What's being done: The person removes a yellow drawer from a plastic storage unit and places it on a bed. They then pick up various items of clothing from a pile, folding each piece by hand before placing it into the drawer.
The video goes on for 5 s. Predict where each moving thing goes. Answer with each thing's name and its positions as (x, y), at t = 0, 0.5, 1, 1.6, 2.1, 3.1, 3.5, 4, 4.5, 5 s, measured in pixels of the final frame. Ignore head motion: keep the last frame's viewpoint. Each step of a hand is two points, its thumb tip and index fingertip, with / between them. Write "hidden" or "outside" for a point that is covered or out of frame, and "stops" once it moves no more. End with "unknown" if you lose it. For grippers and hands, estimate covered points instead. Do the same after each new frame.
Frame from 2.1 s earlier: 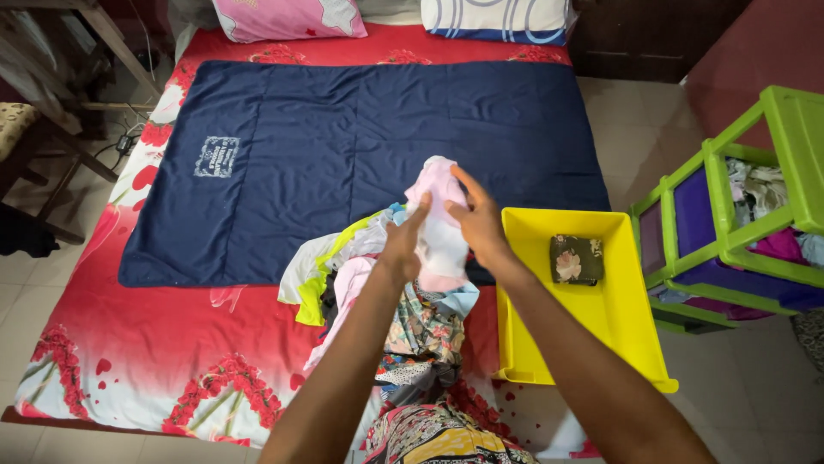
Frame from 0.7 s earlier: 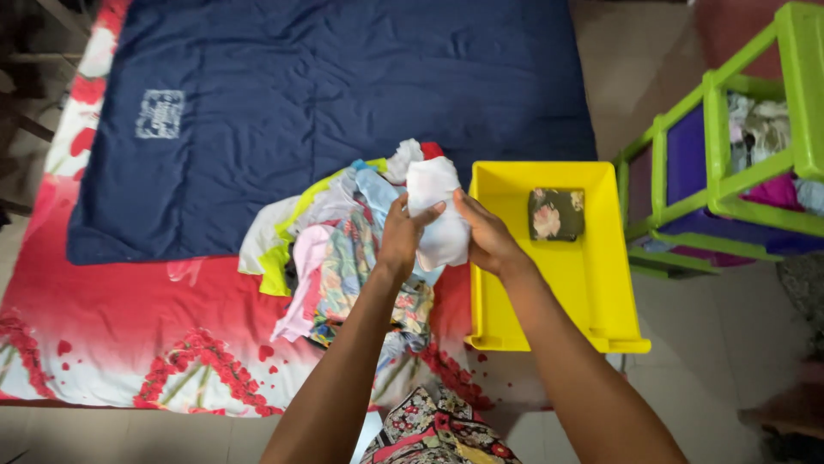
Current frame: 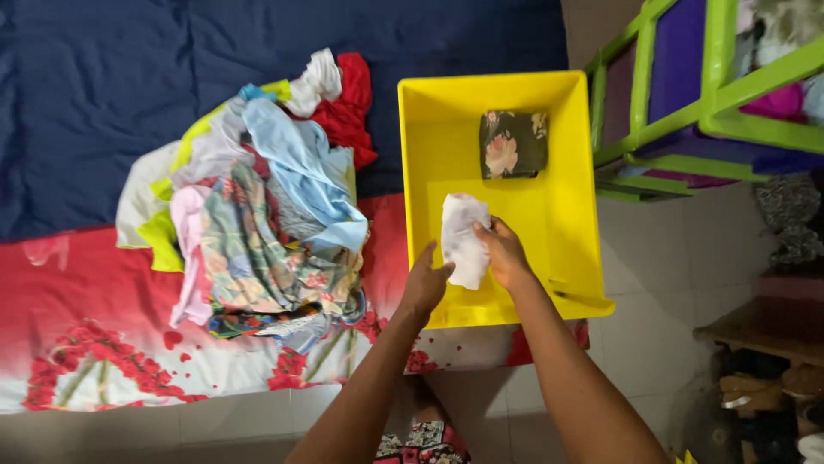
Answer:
small white and pale pink garment: (465, 240) (437, 265) (445, 263) (472, 286) stops
multicoloured floral shirt: (264, 255) (264, 255) (264, 255) (264, 255) (271, 252) (278, 222) (277, 225) (249, 176) (263, 203) (260, 221)
left hand: (453, 265)/(434, 239) (449, 298)/(433, 271) (458, 290)/(442, 266) (400, 240)/(402, 232) (289, 245)/(291, 240) (276, 189)/(288, 184) (210, 126)/(197, 119) (180, 96)/(201, 92) (202, 79)/(181, 51) (206, 88)/(229, 88)
right hand: (476, 221)/(473, 213) (430, 261)/(431, 250) (459, 272)/(467, 255) (407, 220)/(405, 215) (299, 255)/(309, 247) (304, 87)/(293, 88) (304, 88)/(311, 15) outside (260, 104)/(251, 105) (282, 119)/(257, 107)

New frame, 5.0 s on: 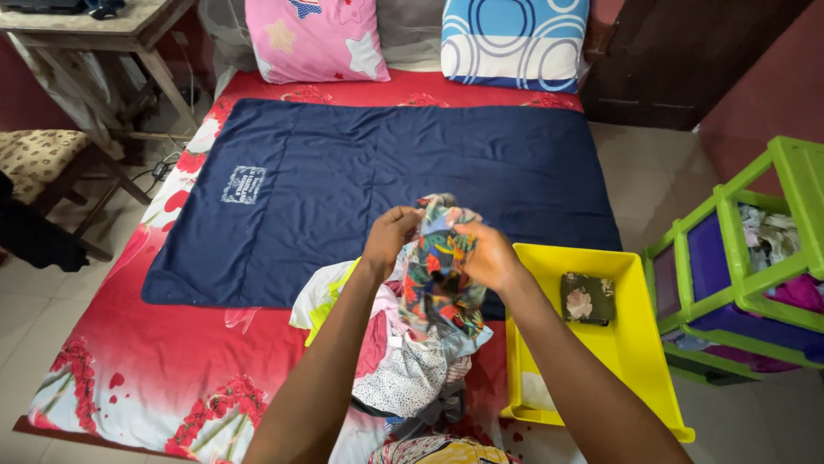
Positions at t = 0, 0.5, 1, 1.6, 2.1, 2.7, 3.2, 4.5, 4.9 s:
multicoloured floral shirt: (440, 268) (436, 281) (459, 261) (451, 256) (464, 271) (459, 254) (457, 256) (446, 256) (452, 252)
left hand: (417, 214)/(422, 217) (443, 205)/(444, 204) (403, 222)/(411, 215) (425, 204)/(420, 199) (454, 227)/(449, 212) (458, 200)/(452, 199) (437, 193)/(426, 205) (429, 202)/(408, 206) (438, 189)/(429, 211)
right hand: (459, 225)/(448, 220) (442, 228)/(445, 198) (465, 208)/(480, 201) (462, 218)/(489, 221) (464, 202)/(487, 229) (481, 202)/(499, 209) (459, 206)/(486, 218) (471, 192)/(490, 195) (442, 197)/(456, 193)

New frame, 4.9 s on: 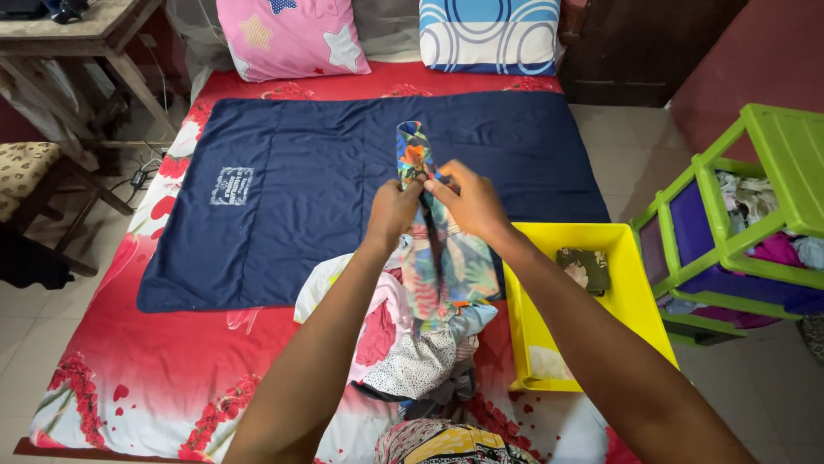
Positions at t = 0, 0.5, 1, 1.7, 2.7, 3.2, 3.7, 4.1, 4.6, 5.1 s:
multicoloured floral shirt: (440, 238) (431, 236) (411, 240) (418, 244) (420, 264) (422, 276) (430, 245) (418, 217) (424, 228) (432, 237)
left hand: (422, 176)/(415, 199) (417, 194)/(405, 183) (411, 198)/(417, 185) (408, 192)/(425, 191) (420, 226)/(401, 197) (419, 212)/(394, 194) (450, 270)/(430, 213) (404, 240)/(382, 222) (419, 251)/(401, 214) (443, 258)/(427, 216)
right hand: (427, 184)/(441, 179) (440, 197)/(431, 170) (454, 230)/(462, 198) (438, 223)/(429, 198) (438, 244)/(441, 220) (439, 223)/(450, 213) (433, 218)/(425, 218) (442, 210)/(432, 204) (441, 220)/(432, 224) (443, 224)/(438, 219)

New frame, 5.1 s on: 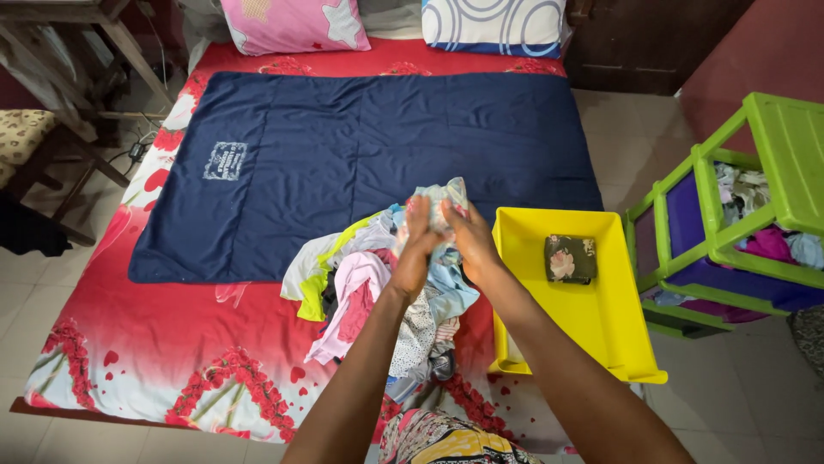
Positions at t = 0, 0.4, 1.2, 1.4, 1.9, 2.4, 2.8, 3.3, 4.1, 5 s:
multicoloured floral shirt: (434, 217) (426, 226) (452, 253) (464, 255) (515, 279) (516, 291) (490, 273) (487, 277) (489, 274) (507, 260)
left hand: (445, 239)/(430, 195) (423, 214)/(386, 203) (440, 225)/(447, 225) (447, 226)/(452, 229) (501, 255)/(512, 261) (514, 308)/(496, 291) (508, 300)/(493, 278) (515, 301)/(514, 279) (501, 294)/(492, 282) (380, 291)/(378, 284)
right hand: (446, 203)/(441, 198) (459, 207)/(430, 212) (467, 214)/(454, 228) (481, 237)/(472, 235) (536, 279)/(527, 274) (528, 297)/(525, 293) (501, 277)/(503, 275) (522, 286)/(519, 271) (495, 291)/(491, 280) (390, 298)/(397, 294)

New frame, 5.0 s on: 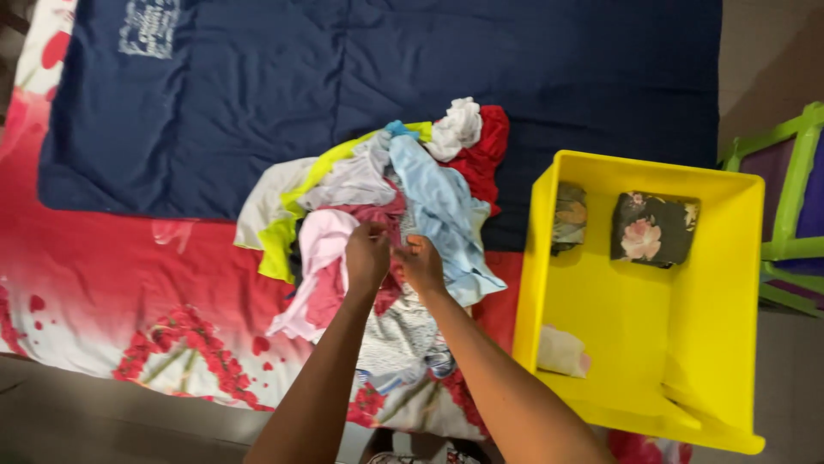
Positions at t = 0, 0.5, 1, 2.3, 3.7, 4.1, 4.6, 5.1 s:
dark pink long-sleeved top: (367, 251) (381, 236) (376, 260) (464, 206) (488, 194) (453, 191) (470, 186) (469, 209)
left hand: (380, 237)/(379, 227) (410, 243)/(415, 247) (379, 197)/(401, 138) (356, 145)/(352, 125) (335, 25)/(339, 61) (440, 41)/(441, 54) (447, 89)/(436, 39) (455, 137)/(478, 108)
right hand: (395, 246)/(404, 239) (416, 211)/(406, 215) (407, 203)/(400, 196) (621, 127)/(609, 129) (672, 80)/(650, 77) (515, 34)/(527, 38) (502, 85)/(483, 50) (565, 66)/(522, 42)

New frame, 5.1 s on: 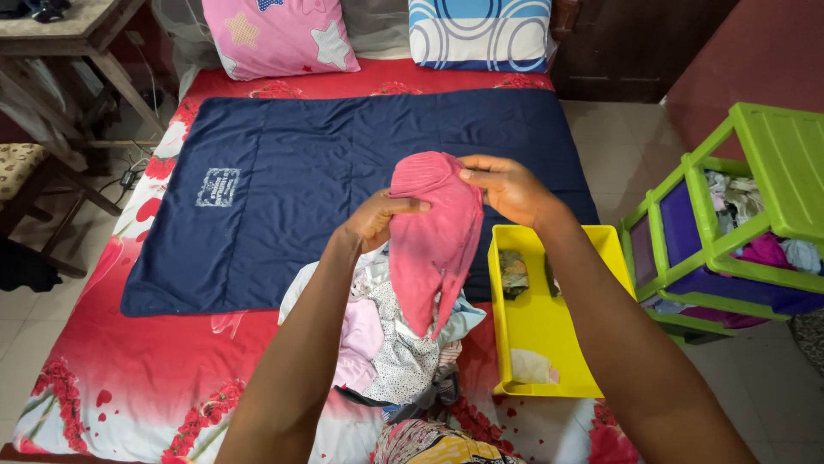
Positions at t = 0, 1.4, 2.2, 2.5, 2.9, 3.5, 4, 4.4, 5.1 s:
dark pink long-sleeved top: (434, 232) (417, 234) (428, 264) (423, 266) (438, 273) (403, 249) (394, 251) (424, 250) (434, 287)
left hand: (423, 207)/(433, 197) (400, 192)/(398, 154) (409, 228)/(409, 233) (414, 219)/(413, 228) (431, 225)/(402, 221) (381, 228)/(397, 224) (412, 223)/(413, 225) (440, 240)/(401, 230) (436, 280)/(426, 271)
right hand: (464, 172)/(446, 167) (440, 239)/(426, 225) (443, 245)/(446, 190) (440, 255)/(454, 237) (444, 238)/(443, 213) (415, 232)/(401, 219) (416, 245)/(406, 238) (441, 235)/(436, 233) (429, 235)/(426, 235)

